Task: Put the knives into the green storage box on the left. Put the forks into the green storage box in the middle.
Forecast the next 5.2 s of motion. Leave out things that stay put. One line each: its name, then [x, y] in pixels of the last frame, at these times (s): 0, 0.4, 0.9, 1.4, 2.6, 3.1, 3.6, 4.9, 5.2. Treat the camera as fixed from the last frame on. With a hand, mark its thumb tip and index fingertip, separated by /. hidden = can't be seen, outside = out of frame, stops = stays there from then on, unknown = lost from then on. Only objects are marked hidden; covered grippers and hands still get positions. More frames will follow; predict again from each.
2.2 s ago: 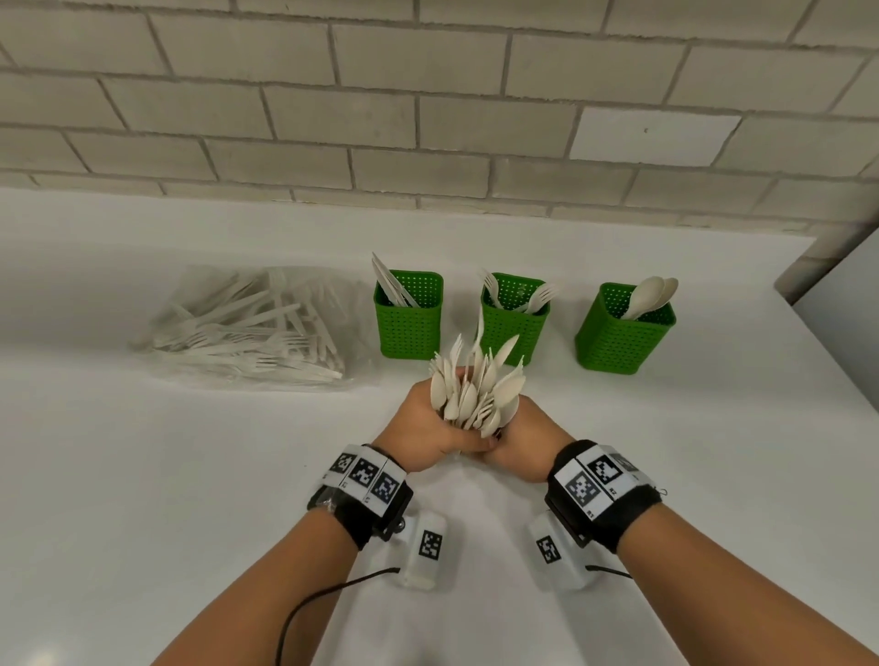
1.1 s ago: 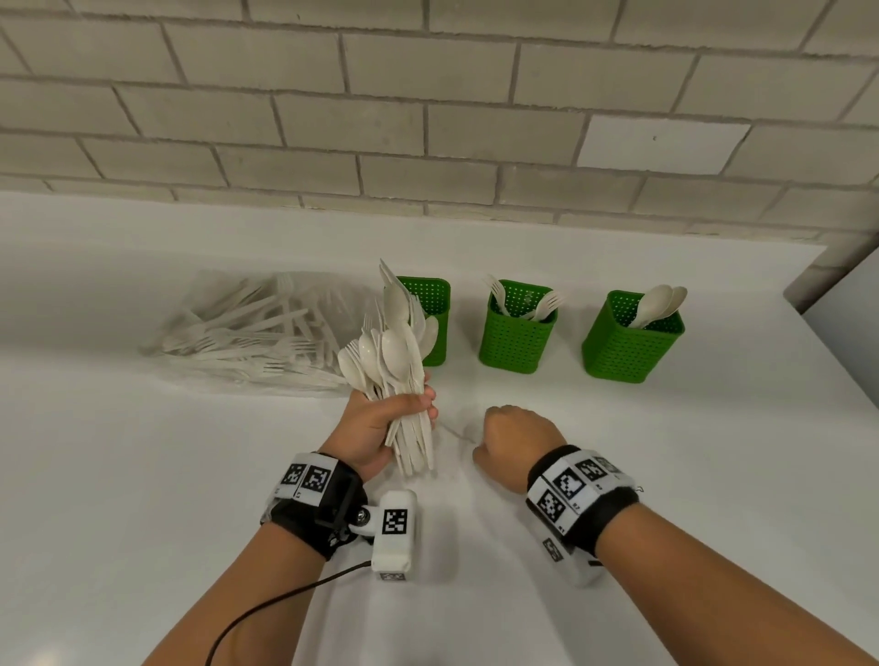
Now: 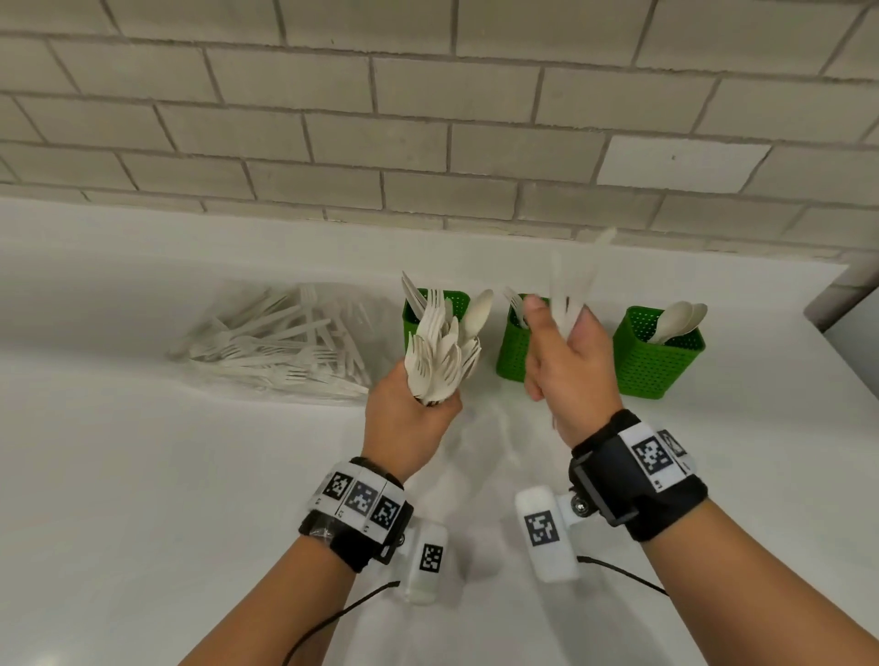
bundle of white plastic cutlery: [439, 360] [443, 360] [434, 360] [437, 365] [336, 343] [343, 339] [392, 333] [374, 343] [376, 347]
few white plastic knives: [571, 286] [502, 305] [611, 247] [498, 306] [527, 198] [453, 296] hidden [455, 301] [459, 304]
left hand: [456, 391]/[444, 381] [458, 381]/[442, 363] [450, 388]/[442, 377] [456, 383]/[450, 368] [369, 361]/[361, 353] [379, 354]/[371, 340] [420, 350]/[413, 324] [413, 346]/[413, 338] [422, 355]/[417, 341]
right hand: [528, 299]/[532, 328] [471, 327]/[483, 350] [562, 264]/[555, 278] [457, 337]/[455, 343] [502, 188]/[493, 210] [479, 234]/[465, 239] [414, 300]/[407, 302] [473, 274]/[465, 275] [471, 293]/[470, 286]

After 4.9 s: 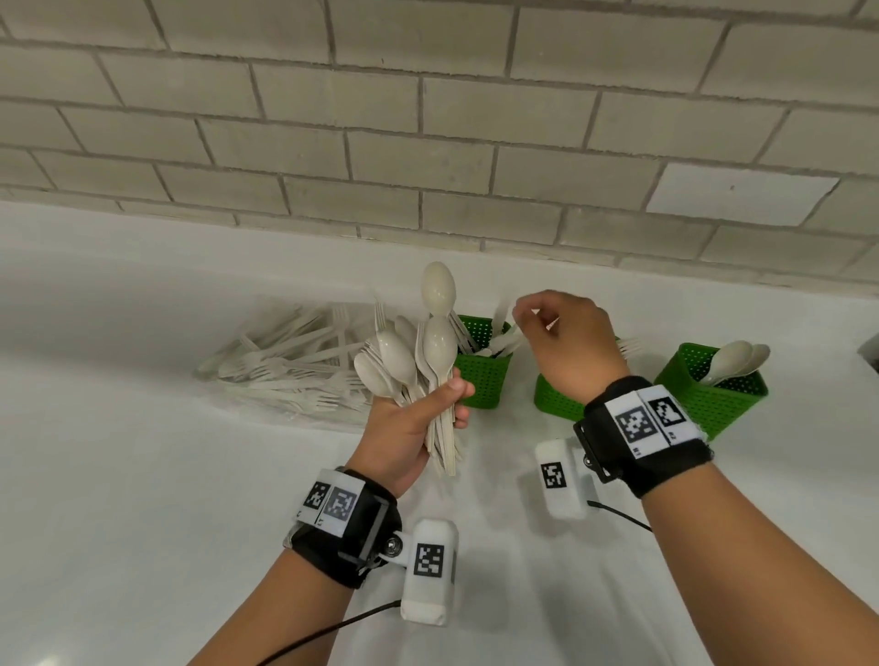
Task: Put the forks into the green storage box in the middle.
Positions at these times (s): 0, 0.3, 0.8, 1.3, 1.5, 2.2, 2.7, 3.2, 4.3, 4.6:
bundle of white plastic cutlery: [419, 378] [421, 382] [444, 375] [452, 380] [465, 388] [540, 396] [542, 396] [547, 416] [501, 394] [500, 385]
few white plastic knives: [501, 334] [507, 337] [501, 333] [520, 328] stops
few white plastic spoons: hidden hidden hidden hidden [503, 368] [610, 366] [715, 334] [631, 343] [680, 326] [609, 365]
white plastic fork: hidden hidden hidden hidden hidden hidden hidden hidden [532, 392] [547, 404]
left hand: [461, 384]/[459, 373] [471, 394]/[464, 377] [485, 386]/[490, 390] [505, 400]/[499, 357] [504, 405]/[507, 385] [572, 433]/[564, 426] [567, 432]/[557, 429] [542, 430]/[534, 415] [546, 407]/[550, 404] [547, 398]/[552, 400]
right hand: [523, 307]/[513, 306] [520, 326]/[519, 318] [509, 337]/[500, 337] [466, 375]/[476, 350] [501, 373]/[502, 378] [581, 346]/[569, 360] [702, 329]/[691, 316] [591, 338]/[615, 376] [642, 301]/[625, 318] [552, 358]/[573, 380]

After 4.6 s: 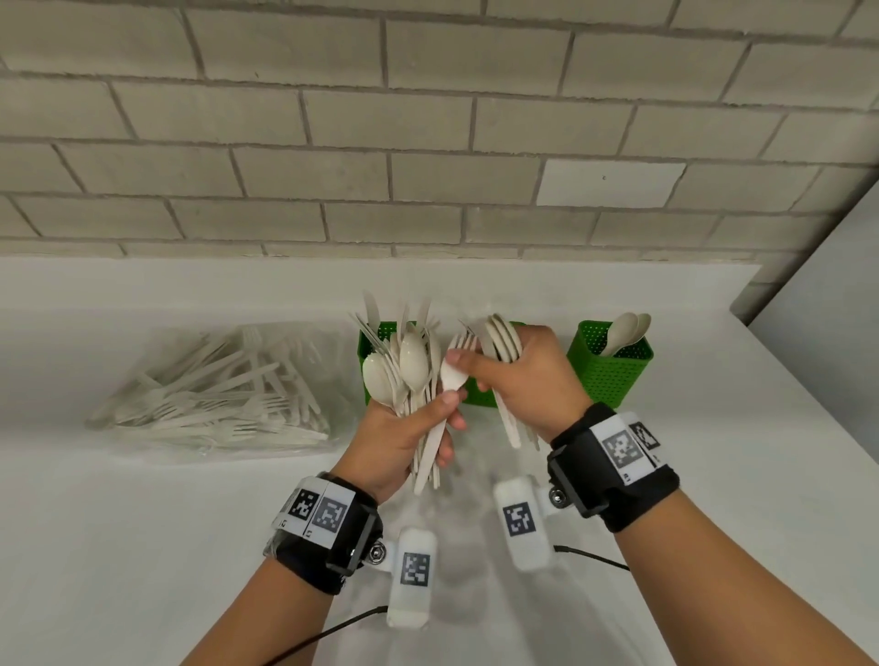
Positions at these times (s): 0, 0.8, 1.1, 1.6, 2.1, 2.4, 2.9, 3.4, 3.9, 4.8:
bundle of white plastic cutlery: [408, 384] [390, 380] [395, 375] [407, 377] [462, 371] [484, 375] [463, 390] [456, 385] [452, 392] [437, 395]
few white plastic spoons: [504, 350] [567, 290] [576, 277] [618, 284] [627, 333] stops
few white plastic forks: hidden hidden hidden hidden hidden hidden hidden hidden [467, 353] [556, 281]
white plastic fork: [446, 395] [554, 260] [566, 245] [520, 336] hidden hidden hidden hidden hidden hidden
left hand: [452, 390]/[460, 391] [431, 379]/[433, 381] [434, 379]/[436, 382] [447, 381]/[448, 384] [506, 369]/[505, 381] [521, 373]/[528, 389] [494, 406]/[507, 390] [467, 415]/[466, 421] [462, 408]/[465, 374] [419, 423]/[428, 395]
right hand: [452, 352]/[472, 370] [536, 269]/[536, 293] [545, 255]/[547, 273] [583, 255]/[587, 293] [625, 297]/[650, 274] [550, 322]/[546, 328] [515, 355]/[512, 349] [496, 338]/[487, 335] [469, 351]/[476, 360] [568, 238]/[571, 230]

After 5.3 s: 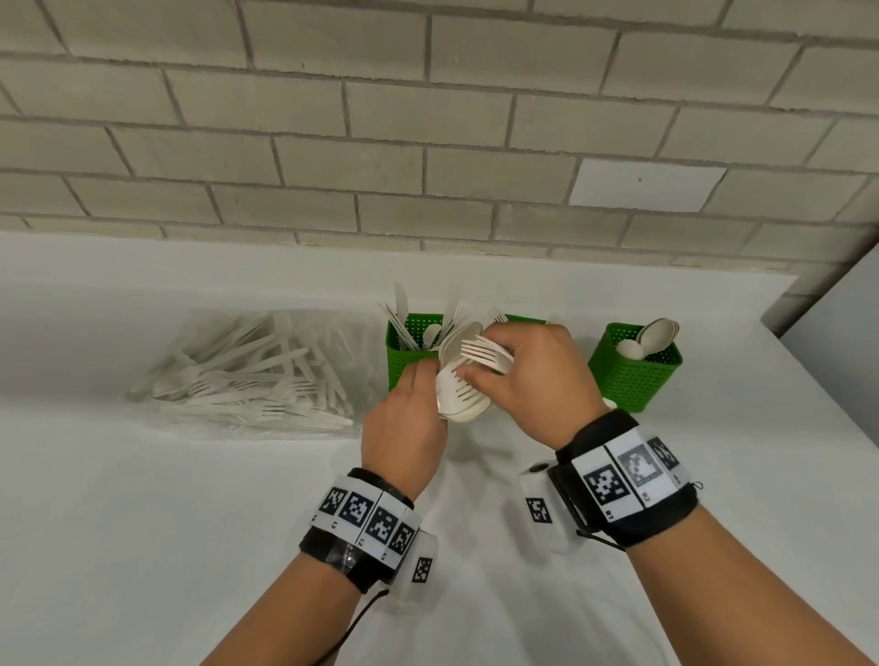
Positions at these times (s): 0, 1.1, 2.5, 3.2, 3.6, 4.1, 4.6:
bundle of white plastic cutlery: [459, 384] [463, 320] [388, 347] [390, 342] [422, 341] [432, 341] [437, 349]
few white plastic forks: [488, 356] [551, 330] [482, 333] [560, 248] [555, 276] [547, 325] [547, 325]
left hand: [435, 404]/[438, 372] [494, 340]/[493, 331] [415, 356]/[417, 361] [413, 355]/[415, 361] [449, 363]/[441, 365] [430, 381]/[412, 347] [450, 382]/[436, 349]
right hand: [460, 366]/[465, 358] [488, 345]/[511, 344] [466, 337]/[472, 357] [536, 266]/[538, 259] [507, 282]/[518, 262] [442, 347]/[449, 336] [482, 293]/[485, 278]

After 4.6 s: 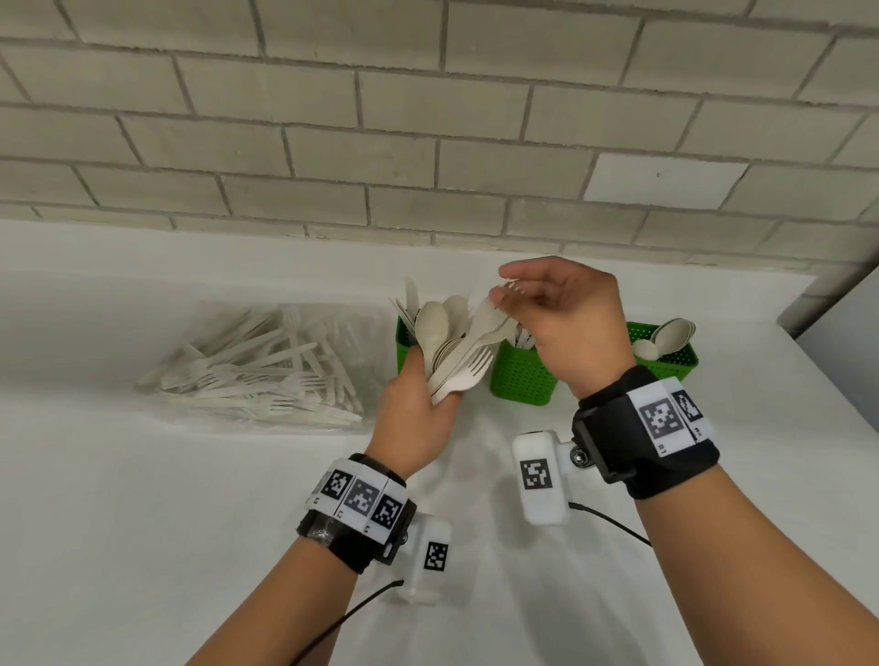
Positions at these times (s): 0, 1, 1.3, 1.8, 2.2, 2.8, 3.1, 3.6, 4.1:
bundle of white plastic cutlery: [448, 346] [426, 334] [434, 341] [420, 340] [416, 340] [446, 358] [446, 355] [423, 349] [450, 357]
white plastic fork: [481, 330] [465, 430] [475, 430] [540, 342] [554, 323] hidden hidden hidden hidden
white plastic fork: hidden hidden hidden hidden hidden [476, 358] [482, 334] [586, 278] hidden
left hand: [460, 380]/[447, 347] [456, 370]/[441, 340] [459, 388]/[445, 350] [457, 378]/[440, 359] [461, 353]/[440, 370] [472, 355]/[498, 359] [477, 355]/[503, 359] [457, 357]/[470, 380] [491, 358]/[504, 378]
right hand: [497, 291]/[501, 275] [455, 344]/[453, 330] [473, 331]/[486, 359] [568, 259]/[583, 255] [569, 263]/[575, 257] [476, 325]/[481, 325] [490, 283]/[495, 287] [613, 215]/[614, 226] [465, 336]/[457, 338]

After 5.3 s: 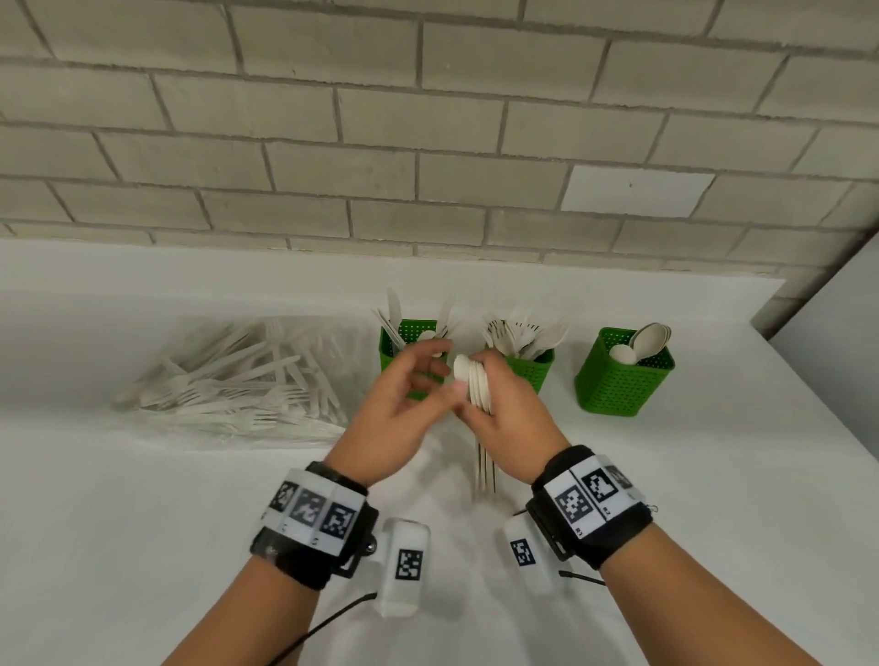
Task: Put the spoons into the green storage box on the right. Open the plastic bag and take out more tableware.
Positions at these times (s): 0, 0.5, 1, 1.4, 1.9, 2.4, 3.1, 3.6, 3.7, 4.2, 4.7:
bundle of white plastic cutlery: [477, 398] [489, 423] [507, 422] [654, 307] [641, 315] [629, 331] stops
clear plastic bag of cutlery: [240, 382] [240, 382] [240, 382] [240, 382] [240, 382] [240, 382] [271, 381] [247, 431] [265, 437] [504, 559] [484, 565]
left hand: [464, 393]/[457, 348] [500, 410]/[499, 374] [520, 403]/[523, 398] [684, 301]/[686, 267] [669, 310]/[665, 282] [638, 311]/[631, 292] [229, 404]/[154, 365] [286, 490]/[291, 397] [296, 487]/[304, 397] [518, 505]/[510, 472] [474, 484]/[437, 500]
right hand: [447, 395]/[460, 370] [481, 432]/[482, 419] [494, 433]/[500, 432] [642, 313]/[657, 322] [656, 322]/[655, 304] [668, 332]/[657, 301] [315, 397]/[352, 393] [289, 446]/[307, 458] [300, 438]/[314, 444] [551, 435]/[550, 423] [479, 540]/[504, 567]

